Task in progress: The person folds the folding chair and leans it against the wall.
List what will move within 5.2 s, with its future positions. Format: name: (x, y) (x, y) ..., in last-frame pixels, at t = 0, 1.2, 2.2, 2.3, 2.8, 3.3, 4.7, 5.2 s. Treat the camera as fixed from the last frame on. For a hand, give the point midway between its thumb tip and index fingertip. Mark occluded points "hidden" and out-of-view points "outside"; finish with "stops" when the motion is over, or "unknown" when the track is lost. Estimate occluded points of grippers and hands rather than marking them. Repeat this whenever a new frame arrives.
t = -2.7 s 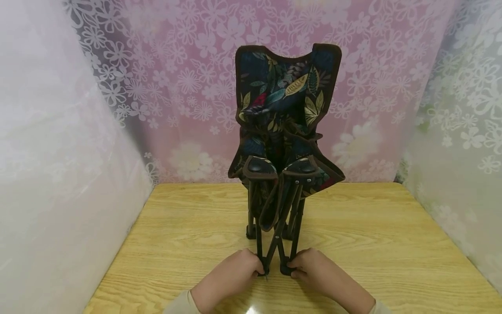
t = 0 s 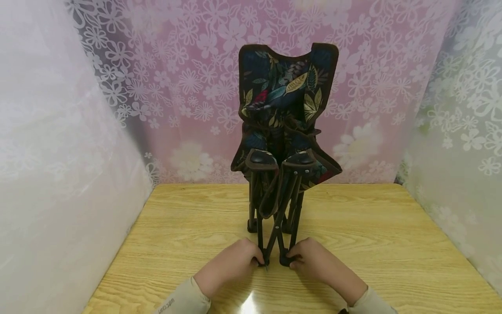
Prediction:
left hand: (265, 262) (265, 258) (264, 254) (265, 254) (265, 255) (264, 254) (265, 247) (265, 245)
right hand: (293, 263) (297, 262) (296, 260) (296, 259) (296, 259) (296, 260) (294, 251) (294, 249)

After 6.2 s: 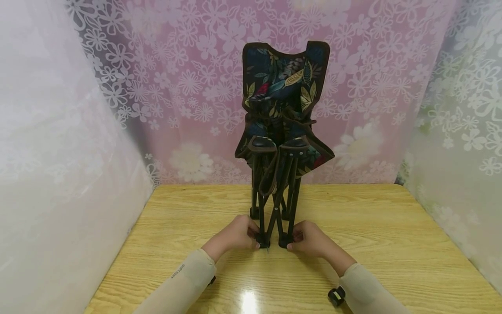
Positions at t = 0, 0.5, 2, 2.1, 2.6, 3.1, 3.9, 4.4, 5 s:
left hand: (265, 239) (266, 237) (267, 231) (266, 231) (266, 229) (266, 228) (267, 227) stops
right hand: (295, 245) (296, 242) (295, 236) (295, 236) (295, 235) (294, 234) stops

